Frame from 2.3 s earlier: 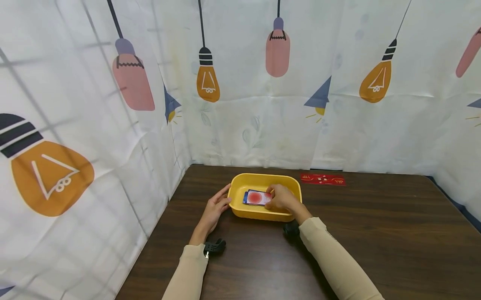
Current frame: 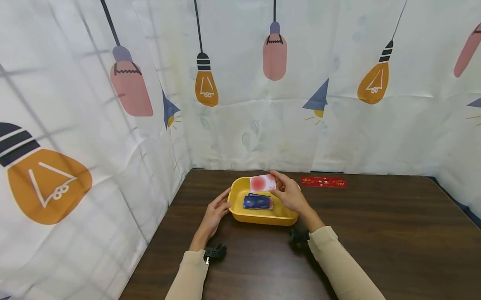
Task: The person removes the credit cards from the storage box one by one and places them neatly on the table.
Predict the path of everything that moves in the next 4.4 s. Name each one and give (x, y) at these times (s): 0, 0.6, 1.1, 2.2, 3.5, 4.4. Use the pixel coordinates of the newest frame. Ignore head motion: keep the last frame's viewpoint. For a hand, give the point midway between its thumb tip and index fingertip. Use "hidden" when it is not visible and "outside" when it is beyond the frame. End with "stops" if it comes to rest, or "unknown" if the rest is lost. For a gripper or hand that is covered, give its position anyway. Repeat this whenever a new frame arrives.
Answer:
white card with red spot: (262, 183) (280, 178) (297, 177) (313, 190) stops
right hand: (263, 182) (281, 178) (299, 177) (315, 190) stops

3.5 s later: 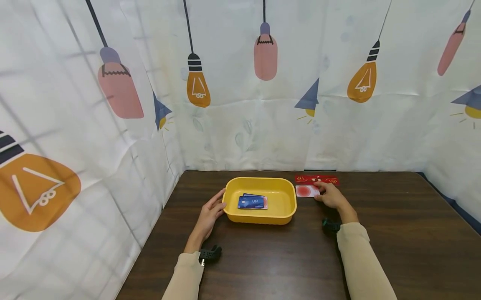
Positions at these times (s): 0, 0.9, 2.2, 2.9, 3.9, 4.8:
right hand: (309, 192) (309, 191) (298, 176) (262, 186) (249, 194) (251, 204)

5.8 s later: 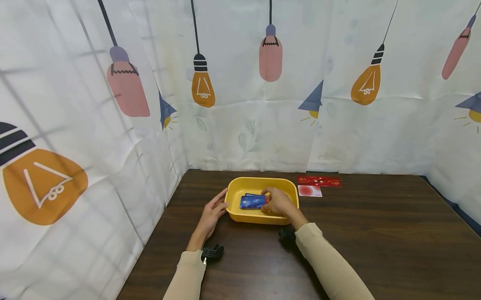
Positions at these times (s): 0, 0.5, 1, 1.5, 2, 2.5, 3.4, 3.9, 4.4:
blue VIP card: (253, 202) (253, 197) (253, 194) (254, 185) (259, 182) (280, 177) (312, 181) (328, 188) (339, 192)
right hand: (254, 205) (253, 199) (253, 192) (255, 185) (261, 181) (283, 177) (316, 181) (334, 186) (344, 193)

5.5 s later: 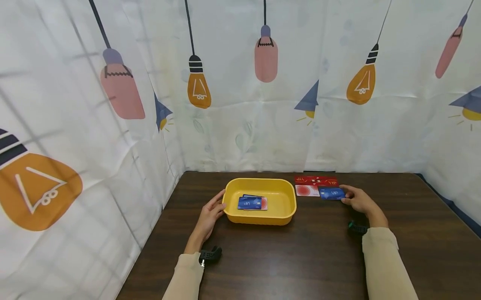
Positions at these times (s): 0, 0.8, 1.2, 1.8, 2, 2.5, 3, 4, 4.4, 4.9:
right hand: (337, 194) (336, 193) (336, 193) (336, 190) (322, 187) (275, 189) (251, 192) (247, 200) (247, 204) (248, 207)

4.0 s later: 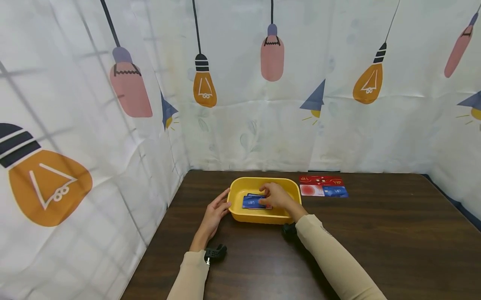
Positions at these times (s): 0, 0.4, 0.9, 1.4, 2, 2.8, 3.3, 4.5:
blue VIP card: (254, 203) (254, 203) (254, 203) (254, 202) (254, 199) (254, 197) (253, 195) (274, 184)
right hand: (252, 199) (252, 203) (253, 206) (252, 205) (251, 202) (251, 197) (250, 195) (274, 185)

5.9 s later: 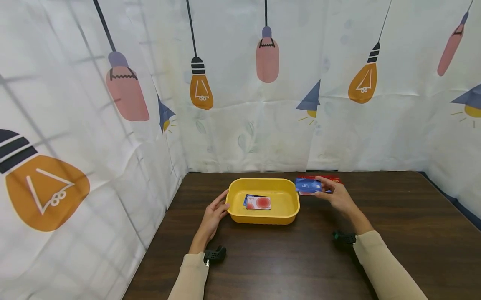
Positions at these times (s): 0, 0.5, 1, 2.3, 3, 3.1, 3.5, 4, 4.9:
blue VIP card: (308, 186) (316, 188) (314, 197) (312, 202) (312, 202) (312, 202) (313, 201) (313, 201) (305, 204)
right hand: (309, 185) (317, 188) (314, 196) (313, 203) (313, 204) (313, 204) (314, 204) (314, 204) (288, 193)

